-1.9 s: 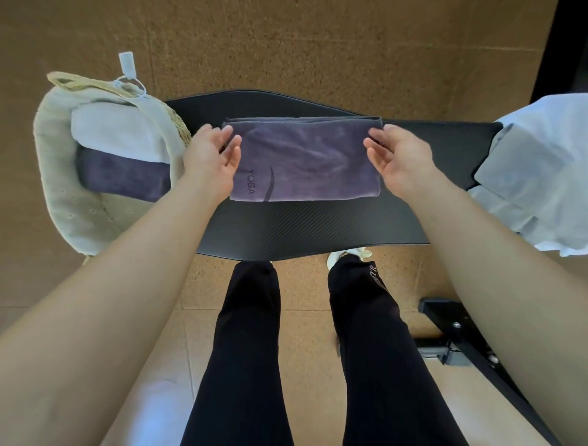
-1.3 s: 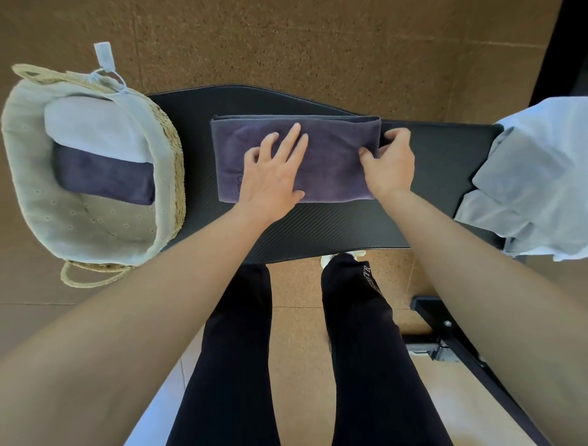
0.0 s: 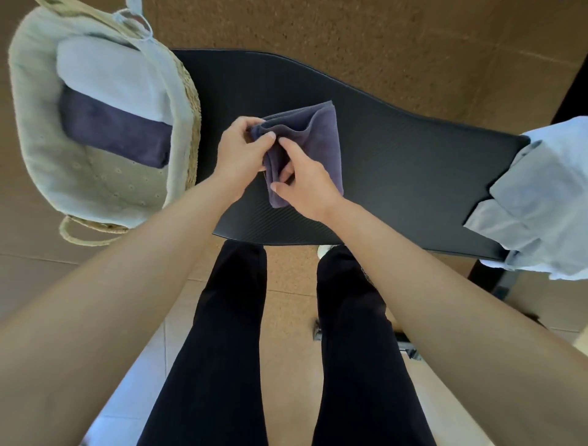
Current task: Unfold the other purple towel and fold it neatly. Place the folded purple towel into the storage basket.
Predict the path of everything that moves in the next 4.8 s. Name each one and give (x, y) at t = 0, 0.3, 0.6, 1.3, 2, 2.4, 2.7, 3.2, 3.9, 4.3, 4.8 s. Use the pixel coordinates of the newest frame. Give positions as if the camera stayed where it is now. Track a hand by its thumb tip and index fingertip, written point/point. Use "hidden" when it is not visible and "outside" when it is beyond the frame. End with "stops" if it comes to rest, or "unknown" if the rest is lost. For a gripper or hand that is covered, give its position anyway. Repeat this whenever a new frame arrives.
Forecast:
purple yoga towel: (305, 147) (294, 155) (298, 157) (299, 153) (289, 170) (280, 187) (198, 209) (105, 184) (124, 186) (135, 181) (111, 171)
left hand: (274, 135)/(268, 126) (261, 121)/(256, 118) (273, 155)/(282, 139) (307, 190)/(289, 132) (281, 172)/(266, 114) (271, 194)/(257, 162) (180, 209)/(160, 175) (79, 178)/(47, 144) (73, 179)/(89, 169) (108, 184)/(109, 151) (176, 196)/(184, 188)
right hand: (272, 180)/(278, 140) (309, 175)/(306, 137) (307, 185)/(309, 117) (310, 186)/(320, 145) (301, 210)/(299, 173) (289, 221)/(300, 185) (232, 241)/(224, 202) (133, 195)/(103, 158) (169, 186)/(153, 165) (165, 184)/(159, 162) (256, 211)/(257, 206)

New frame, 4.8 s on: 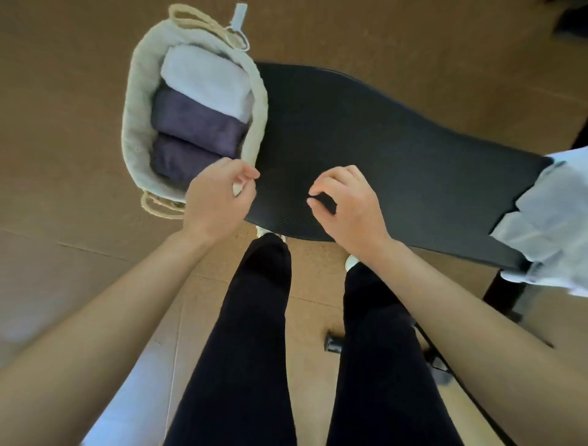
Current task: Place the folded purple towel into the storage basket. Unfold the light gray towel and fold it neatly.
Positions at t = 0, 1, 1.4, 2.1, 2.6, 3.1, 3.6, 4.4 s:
light gray yoga towel: (547, 221) (577, 219) outside (557, 220) (496, 230) (425, 199) (404, 185) (400, 179)
left hand: (248, 181)/(254, 175) (545, 247)/(551, 233) outside (522, 179)/(492, 186) (507, 187)/(510, 174) (393, 131)/(393, 150) (317, 93)/(299, 108) (334, 221)/(335, 170)
right hand: (315, 198)/(316, 194) (575, 253)/(580, 240) outside outside (502, 172)/(501, 173) (506, 219)/(497, 209) (532, 174)/(517, 181) (446, 218)/(490, 186)

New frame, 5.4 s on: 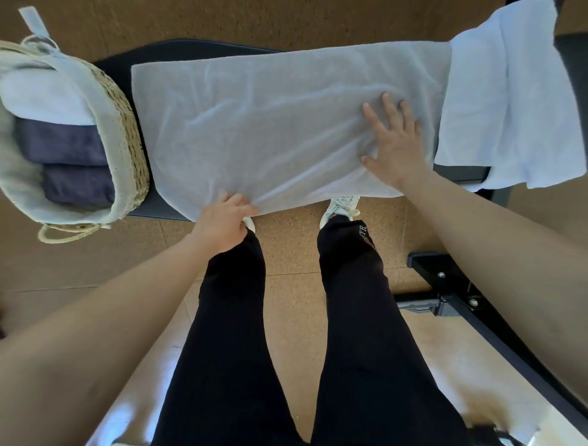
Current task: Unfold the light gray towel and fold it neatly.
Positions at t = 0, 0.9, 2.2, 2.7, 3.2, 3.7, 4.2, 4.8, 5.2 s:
light gray yoga towel: (289, 129) (291, 129) (289, 129) (291, 134) (285, 131) (272, 132) (233, 140) (203, 148) (201, 147)
left hand: (240, 223)/(257, 213) (224, 201)/(219, 185) (318, 187)/(320, 166) (347, 187)/(358, 164) (417, 136)/(405, 136) (345, 201)/(345, 195) (256, 231)/(258, 228) (183, 239)/(187, 237) (163, 224)/(168, 224)
right hand: (366, 158)/(370, 106) (318, 209)/(308, 175) (403, 137)/(414, 120) (439, 82)/(447, 87) (439, 59)/(427, 85) (390, 49)/(400, 25) (257, 63)/(252, 63) (138, 57)/(145, 64) (138, 82)/(119, 51)

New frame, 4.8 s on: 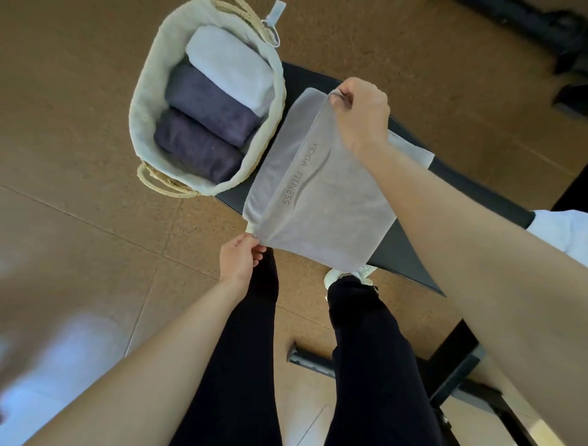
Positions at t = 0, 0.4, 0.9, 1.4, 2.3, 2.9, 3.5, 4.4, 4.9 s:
light gray yoga towel: (331, 184) (320, 178) (331, 172) (330, 184) (350, 183) (355, 174) (376, 184) (363, 188) (350, 185)
left hand: (253, 244)/(261, 244) (237, 218)/(239, 219) (256, 200)/(241, 197) (257, 218)/(250, 216) (289, 156)/(292, 154) (342, 169)/(347, 159) (359, 214)/(374, 161) (381, 161)/(372, 158) (322, 156)/(334, 154)
right hand: (340, 92)/(338, 98) (314, 103)/(315, 71) (357, 224)/(387, 218) (353, 259)/(356, 268) (423, 198)/(416, 195) (402, 198)/(423, 186) (427, 211)/(431, 213) (347, 217)/(358, 172) (328, 225)/(327, 176)

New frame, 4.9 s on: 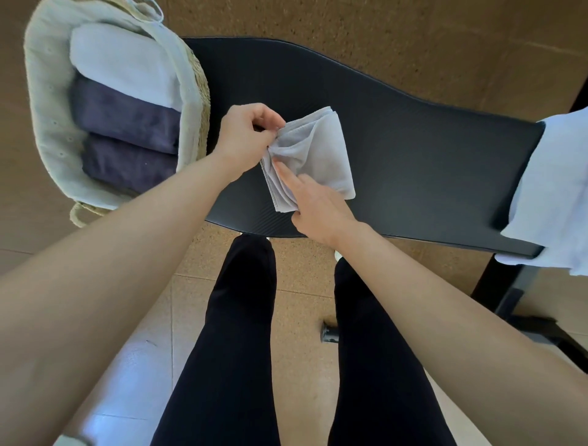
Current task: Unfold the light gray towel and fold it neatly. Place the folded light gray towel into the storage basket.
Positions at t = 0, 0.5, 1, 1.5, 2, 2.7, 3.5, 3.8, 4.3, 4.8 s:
light gray yoga towel: (309, 158) (303, 163) (302, 163) (299, 156) (290, 162) (291, 179) (109, 170) (122, 174) (124, 171) (135, 176)
left hand: (268, 134)/(280, 128) (288, 150)/(279, 143) (272, 146)/(269, 136) (304, 210)/(290, 146) (278, 144)/(266, 128) (272, 177)/(264, 148) (83, 170)/(66, 131) (94, 168)/(84, 135) (98, 173)/(76, 130) (189, 200)/(194, 193)
right hand: (298, 209)/(279, 156) (325, 180)/(320, 149) (319, 185)/(327, 117) (321, 193)/(333, 178) (337, 196)/(308, 170) (307, 201)/(311, 177) (142, 189)/(104, 148) (150, 193)/(115, 156) (154, 199)/(125, 156) (252, 219)/(247, 199)

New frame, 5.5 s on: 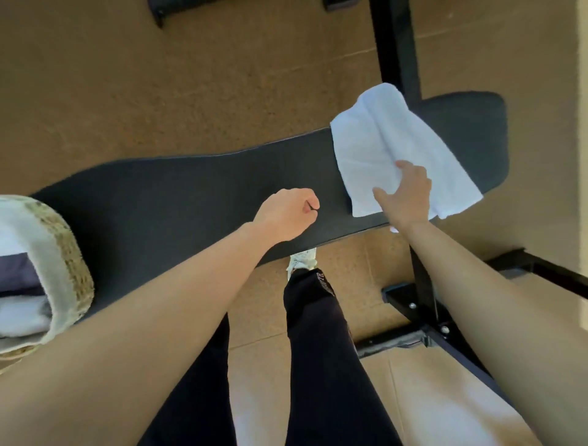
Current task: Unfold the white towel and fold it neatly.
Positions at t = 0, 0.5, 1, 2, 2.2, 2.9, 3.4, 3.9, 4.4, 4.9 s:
white towel: (397, 154) (397, 154) (389, 157) (367, 143) (318, 187) (204, 235) (216, 215) (219, 211) (228, 218) (233, 211)
left hand: (310, 209)/(316, 206) (349, 199)/(351, 187) (364, 213)/(365, 199) (311, 163)/(321, 146) (229, 184)/(234, 166) (16, 228)/(12, 225) (67, 220)/(48, 214) (194, 272)/(160, 233) (189, 256)/(168, 233) (155, 235)/(137, 218)
right hand: (376, 186)/(398, 163) (380, 216)/(380, 192) (411, 199)/(419, 174) (432, 187)/(422, 174) (439, 177)/(427, 167) (302, 167)/(295, 163) (314, 144)/(311, 133) (260, 240)/(277, 192) (318, 173)/(320, 141) (244, 229)/(237, 185)

